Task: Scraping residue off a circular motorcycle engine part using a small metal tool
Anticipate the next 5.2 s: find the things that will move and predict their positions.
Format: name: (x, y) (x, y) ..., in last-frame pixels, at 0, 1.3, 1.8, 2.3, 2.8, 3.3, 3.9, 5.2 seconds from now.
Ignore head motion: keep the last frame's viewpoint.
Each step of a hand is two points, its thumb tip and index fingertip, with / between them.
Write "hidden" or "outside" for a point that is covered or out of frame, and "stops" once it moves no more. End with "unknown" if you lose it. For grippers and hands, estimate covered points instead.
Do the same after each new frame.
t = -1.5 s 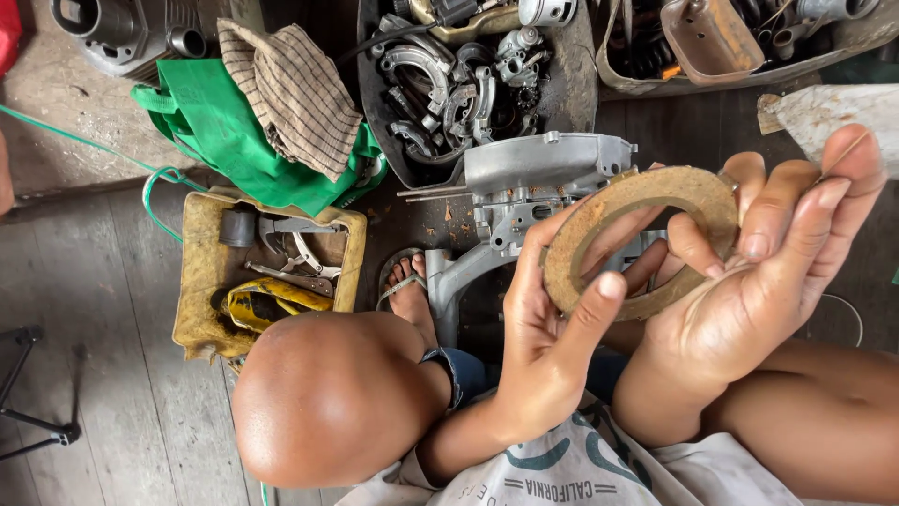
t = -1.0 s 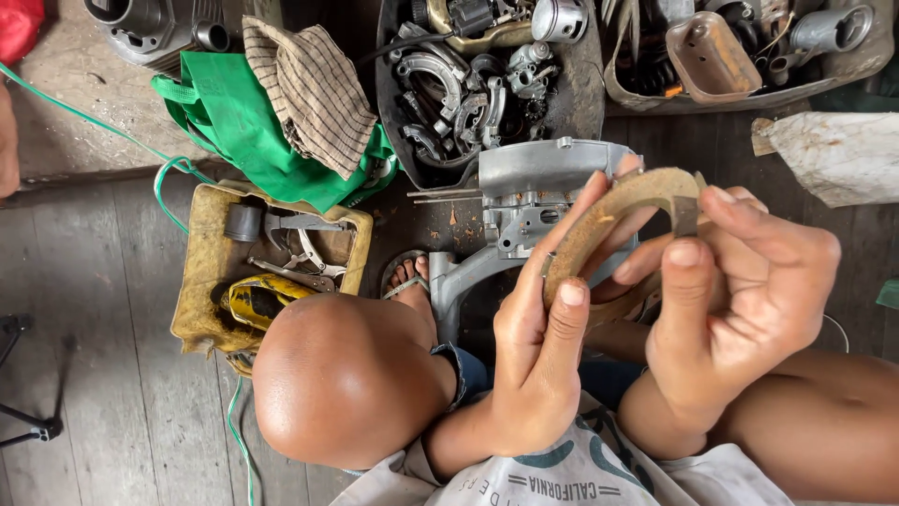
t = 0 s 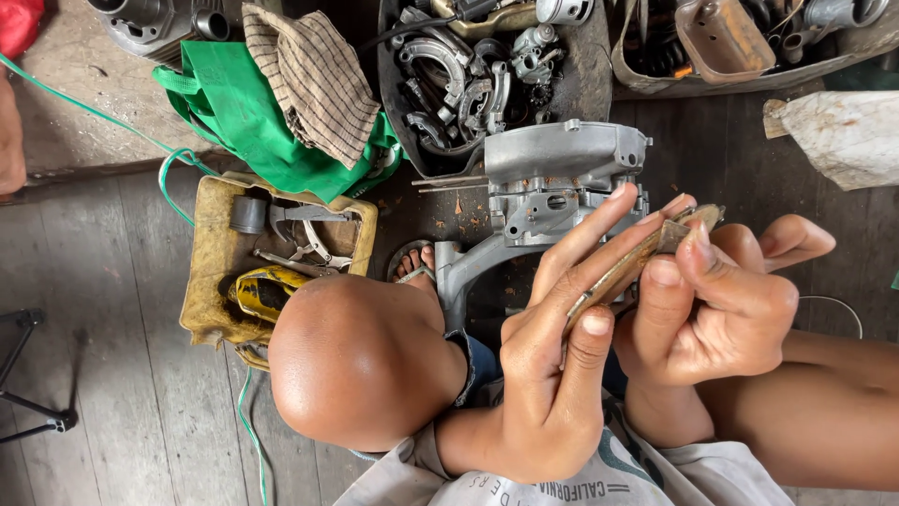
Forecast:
brown ring-shaped clutch plate: (639, 267) (610, 248) (614, 263) (610, 264) (593, 258) (587, 265) (594, 280) (599, 254)
small metal scraper blade: (671, 236) (573, 281) (612, 258) (610, 264) (571, 275) (556, 289) (590, 272) (593, 236)
left hand: (599, 319)/(650, 228) (566, 301)/(611, 229) (570, 318)/(602, 222) (558, 319)/(598, 229) (547, 317)/(584, 226) (538, 323)/(573, 226) (539, 342)/(574, 238) (551, 303)/(593, 208)
right hand: (679, 262)/(692, 255) (608, 283)/(589, 290) (634, 269)/(632, 268) (623, 271)/(615, 278) (598, 280)/(581, 282) (586, 279)/(577, 296) (609, 283)/(606, 287) (610, 245)/(606, 248)

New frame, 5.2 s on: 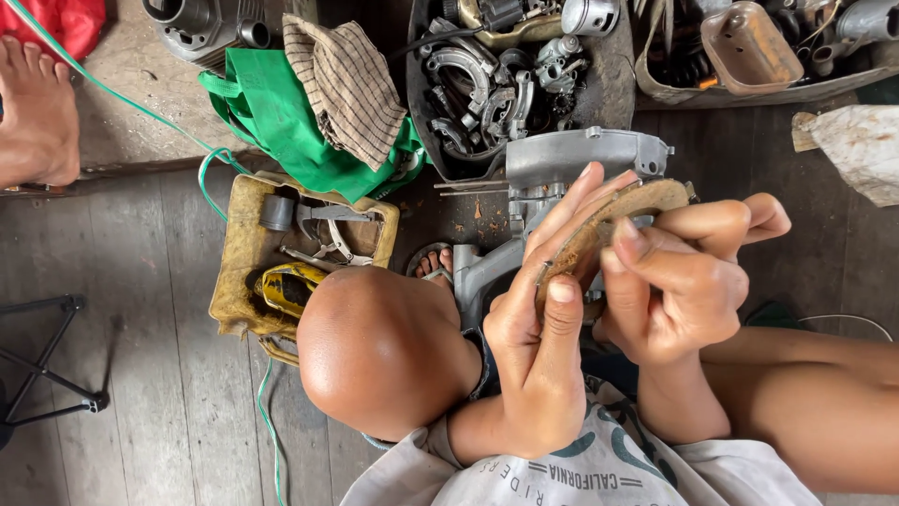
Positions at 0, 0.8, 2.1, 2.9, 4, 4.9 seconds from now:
brown ring-shaped clutch plate: (611, 246) (613, 242) (622, 256) (617, 254) (624, 263) (629, 271)
small metal scraper blade: (608, 235) (624, 224) (587, 275) (616, 249) (570, 282) (621, 262)
left hand: (564, 288)/(608, 204) (573, 281)/(619, 210) (575, 305)/(629, 230) (574, 302)/(626, 225) (569, 305)/(625, 232) (575, 319)/(628, 244)
right hand: (624, 244)/(620, 246) (644, 237)/(640, 233) (616, 283)/(602, 280) (624, 272)/(626, 262) (603, 289)/(597, 294) (629, 285)/(631, 272)

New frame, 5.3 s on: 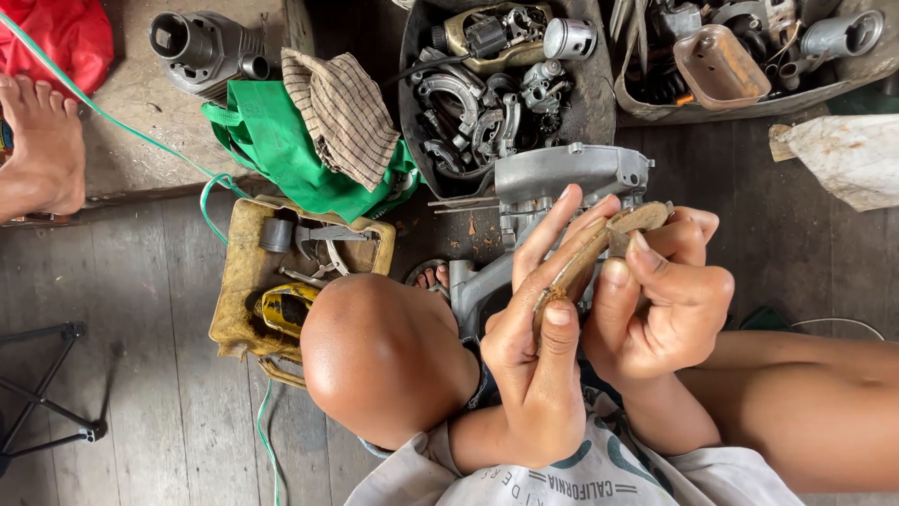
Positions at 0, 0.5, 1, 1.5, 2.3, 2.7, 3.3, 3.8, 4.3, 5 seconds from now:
brown ring-shaped clutch plate: (600, 263) (603, 261) (601, 266) (610, 277) (617, 298) (603, 295) (606, 295) (610, 312) (637, 336) (648, 312)
small metal scraper blade: (618, 243) (621, 249) (627, 247) (615, 276) (640, 272) (634, 267) (610, 281) (814, 342) (894, 346) (813, 303)
left hand: (560, 307)/(605, 237) (560, 315)/(607, 240) (556, 320)/(601, 242) (561, 335)/(609, 257) (571, 352)/(619, 269) (558, 350)/(607, 269) (554, 346)/(609, 264) (535, 341)/(591, 254) (613, 352)/(642, 276) (608, 325)/(654, 252)
right hand: (624, 267)/(639, 251) (621, 274)/(637, 264) (629, 268)/(652, 267) (624, 295)/(634, 291) (643, 294)/(665, 290) (639, 289)/(668, 289) (621, 299)/(625, 298) (785, 355)/(813, 367) (875, 362)/(859, 371) (815, 334)/(830, 319)

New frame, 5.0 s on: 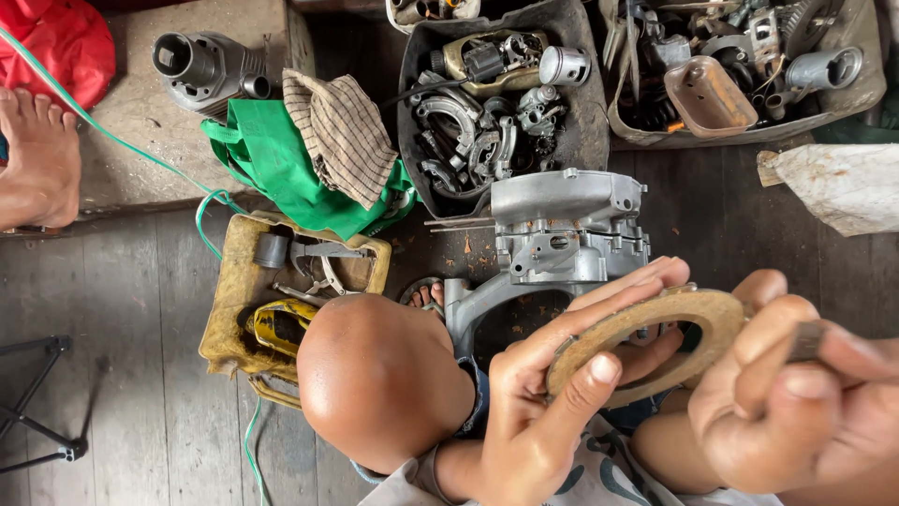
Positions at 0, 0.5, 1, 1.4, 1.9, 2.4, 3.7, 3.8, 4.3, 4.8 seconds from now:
brown ring-shaped clutch plate: (646, 349) (636, 300) (601, 300) (587, 310) (562, 319) (560, 317) (570, 327) (567, 328) (573, 349) (570, 352)
small metal scraper blade: (806, 342) (674, 264) (629, 272) (588, 294) (576, 315) (558, 324) (566, 333) (561, 337) (585, 344) (573, 355)
left hand: (608, 367)/(651, 292) (624, 347)/(634, 267) (539, 348)/(610, 260) (521, 341)/(583, 270) (525, 341)/(575, 286) (523, 331)/(564, 284) (544, 344)/(578, 292) (537, 344)/(574, 292) (520, 391)/(588, 307) (518, 393)/(587, 316)
right hand: (809, 373)/(823, 359) (671, 292)/(694, 281) (631, 296)/(647, 279) (595, 307)/(605, 307) (586, 333)/(594, 327) (575, 339)/(572, 339) (583, 347)/(577, 352) (578, 355)/(572, 356) (594, 357)/(608, 356) (582, 372)/(589, 365)

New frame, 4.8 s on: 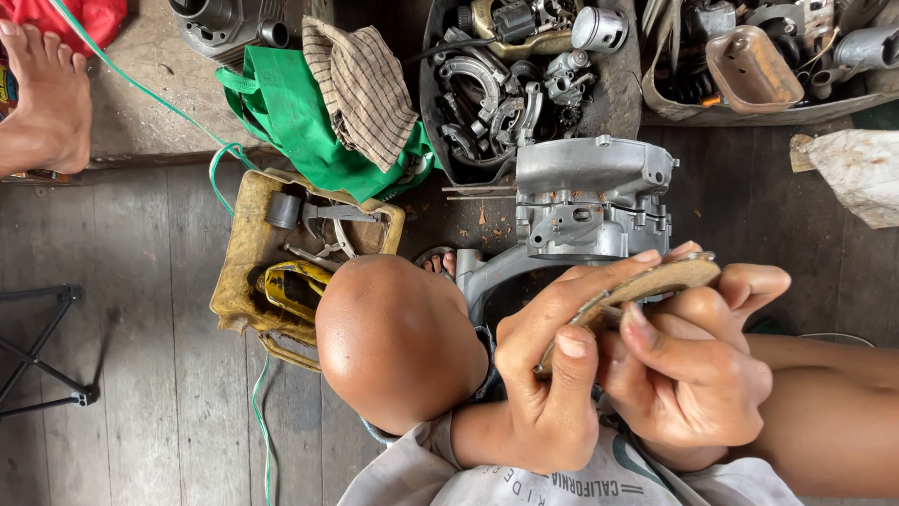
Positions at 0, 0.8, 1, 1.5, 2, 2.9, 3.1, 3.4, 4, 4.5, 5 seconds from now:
brown ring-shaped clutch plate: (625, 304) (622, 277) (625, 276) (614, 276) (587, 270) (579, 266) (586, 263) (600, 270) (595, 267) (582, 271) (616, 293)
small metal scraper blade: (612, 315) (595, 291) (611, 273) (601, 272) (570, 287) (542, 299) (541, 301) (586, 267) (573, 282) (522, 318) (630, 285)
left hand: (571, 340)/(641, 269) (562, 299)/(628, 242) (569, 298)/(635, 240) (538, 302)/(619, 236) (507, 301)/(589, 237) (499, 288)/(581, 226) (494, 298)/(591, 223) (505, 299)/(608, 217) (476, 314)/(615, 222) (477, 305)/(593, 228) (563, 321)/(624, 250)
right hand: (623, 332)/(628, 327) (608, 302)/(612, 299) (627, 291)/(634, 288) (615, 292)/(619, 292) (570, 300)/(570, 316) (559, 302)/(559, 312) (560, 313)/(555, 310) (596, 281)/(598, 280) (587, 289)/(582, 295) (550, 319)/(544, 319) (630, 313)/(648, 303)

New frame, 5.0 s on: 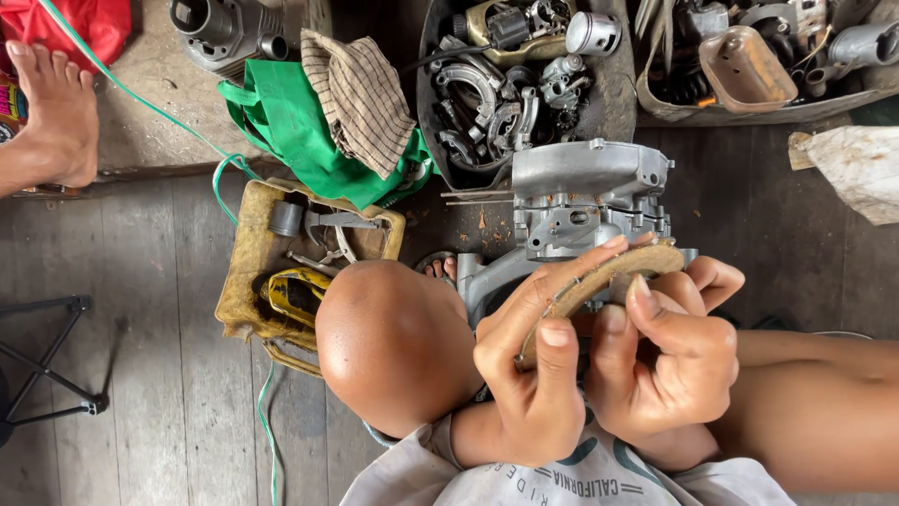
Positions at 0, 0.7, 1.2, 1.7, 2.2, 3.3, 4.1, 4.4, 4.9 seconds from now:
brown ring-shaped clutch plate: (600, 297) (602, 288) (613, 286) (617, 287) (613, 287) (611, 247) (594, 252) (591, 244) (693, 318)
small metal scraper blade: (620, 288) (604, 290) (611, 286) (612, 284) (596, 294) hidden hidden hidden (718, 297)
left hand: (547, 324)/(609, 254) (557, 312)/(610, 251) (578, 300)/(623, 253) (591, 296)/(631, 246) (584, 304)/(629, 243) (490, 217)/(478, 193) (481, 224)/(471, 187) (472, 236)/(488, 203) (459, 280)/(479, 244)
right hand: (619, 315)/(637, 306) (611, 310)/(616, 305) (624, 310)/(624, 302) (625, 303)/(624, 296) (617, 316)/(619, 310) (623, 260)/(636, 281) (603, 262)/(612, 281) (604, 253)/(616, 277) (753, 335)/(730, 337)

